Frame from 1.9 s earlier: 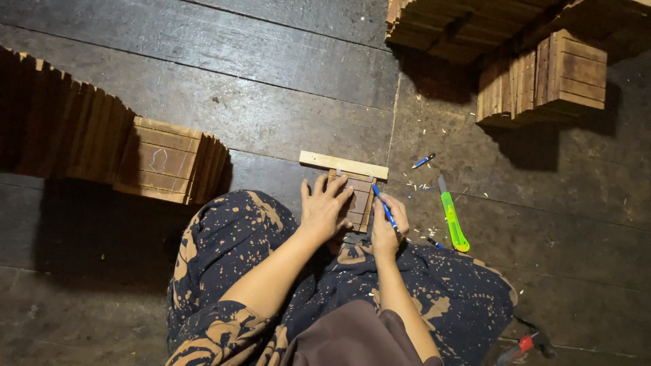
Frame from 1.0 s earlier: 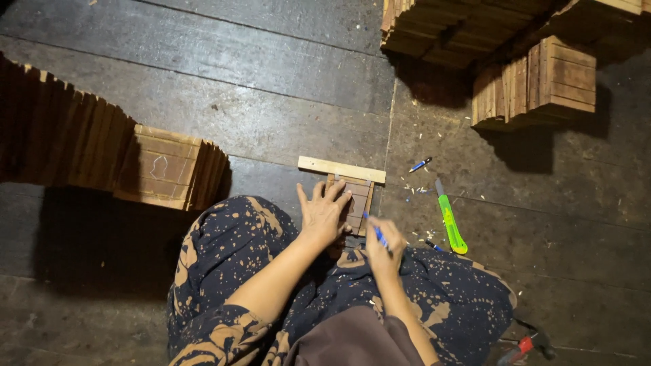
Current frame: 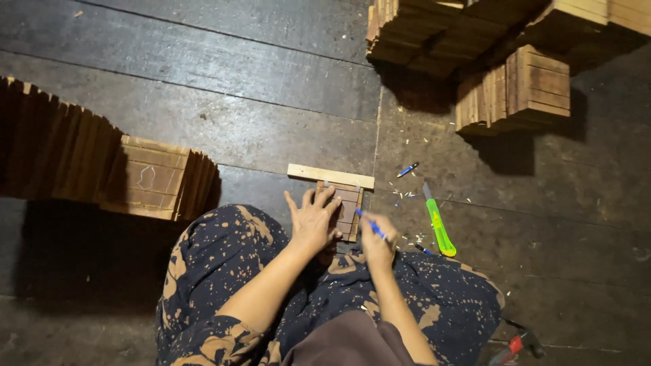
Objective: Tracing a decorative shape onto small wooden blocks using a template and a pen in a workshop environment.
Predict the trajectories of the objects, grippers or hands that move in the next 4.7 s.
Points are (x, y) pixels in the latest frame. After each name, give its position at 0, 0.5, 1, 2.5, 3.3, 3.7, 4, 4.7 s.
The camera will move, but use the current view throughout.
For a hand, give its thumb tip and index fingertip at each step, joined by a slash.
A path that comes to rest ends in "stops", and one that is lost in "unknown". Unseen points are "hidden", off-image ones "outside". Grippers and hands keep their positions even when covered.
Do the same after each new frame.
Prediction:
blue pen: (373, 227) (373, 249) (329, 255) (317, 263) (335, 280) (389, 240) (385, 231) (354, 196)
left hand: (337, 233)/(338, 200) (337, 231)/(337, 201) (333, 178)/(338, 172) (336, 178)/(354, 141) (335, 188)/(351, 143) (314, 205)/(311, 188) (330, 221)/(336, 200) (323, 215)/(333, 198)
right hand: (364, 225)/(362, 221) (360, 240)/(360, 236) (324, 237)/(324, 232) (322, 237)/(323, 246) (327, 264)/(323, 262) (375, 230)/(378, 227) (373, 221)/(378, 217) (341, 189)/(344, 184)

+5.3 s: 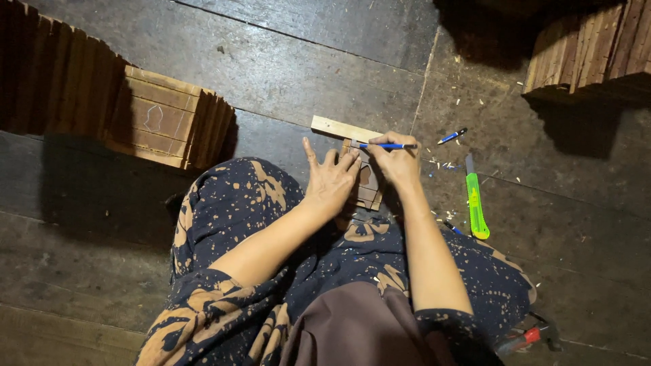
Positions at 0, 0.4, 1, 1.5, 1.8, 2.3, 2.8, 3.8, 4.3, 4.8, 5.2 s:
blue pen: (387, 146) (402, 141) (397, 153) (381, 197) (374, 197) (381, 195) (383, 199) (380, 206) (362, 199) (352, 194) (349, 190)
left hand: (346, 176)/(359, 161) (346, 176)/(359, 160) (348, 173)/(359, 158) (343, 181)/(357, 160) (344, 183)/(357, 161) (343, 182)/(357, 161) (346, 183)/(358, 160) (349, 190)/(358, 160) (346, 183)/(359, 158) (349, 175)/(360, 159) (347, 169)/(359, 161)
right hand: (370, 144)/(372, 137) (384, 142)/(384, 137) (389, 156)/(387, 153) (371, 184)/(370, 183) (368, 183)/(366, 179) (371, 183)/(368, 182) (370, 187)/(367, 185) (371, 195)/(365, 188) (360, 188)/(359, 183) (358, 182)/(356, 184) (354, 186)/(352, 192)

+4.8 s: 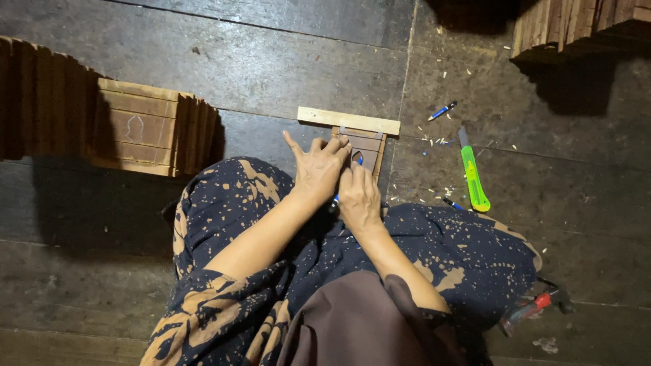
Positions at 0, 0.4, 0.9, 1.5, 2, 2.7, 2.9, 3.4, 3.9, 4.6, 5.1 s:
blue pen: (345, 184) (342, 180) (344, 181) (343, 182) (362, 160) (371, 140) (360, 159) (388, 178) (376, 176) (380, 175) (356, 222)
left hand: (340, 165)/(349, 148) (337, 159)/(349, 150) (337, 156)/(349, 149) (338, 156)/(350, 150) (334, 170)/(348, 153) (340, 177)/(347, 147) stops
right hand: (349, 171)/(347, 173) (346, 176)/(345, 181) (346, 178)/(344, 183) (346, 180)/(345, 184) (358, 161)/(357, 161) (357, 158)/(359, 153) (359, 160)/(356, 156) (372, 168)/(373, 163) (359, 166)/(357, 164) (363, 171)/(359, 167) (347, 209)/(342, 204)

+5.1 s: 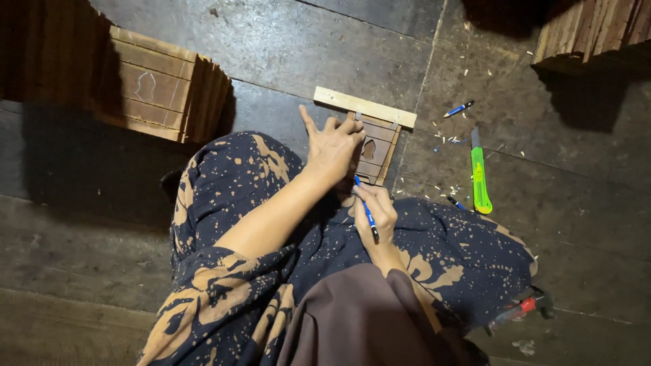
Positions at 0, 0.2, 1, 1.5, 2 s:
blue pen: (366, 210) (363, 213) (362, 211) (376, 200) (403, 179)
brown template with decorative cutout: (368, 149) (368, 149) (368, 149) (368, 149) (411, 162)
left hand: (349, 166)/(361, 138) (349, 160)/(362, 136) (347, 163)/(361, 136) (349, 162)/(361, 136) (345, 138)/(359, 120)
right hand: (359, 196)/(354, 190) (354, 198)/(347, 192) (361, 194)/(354, 188) (379, 196)/(376, 177) (394, 186)/(409, 175)

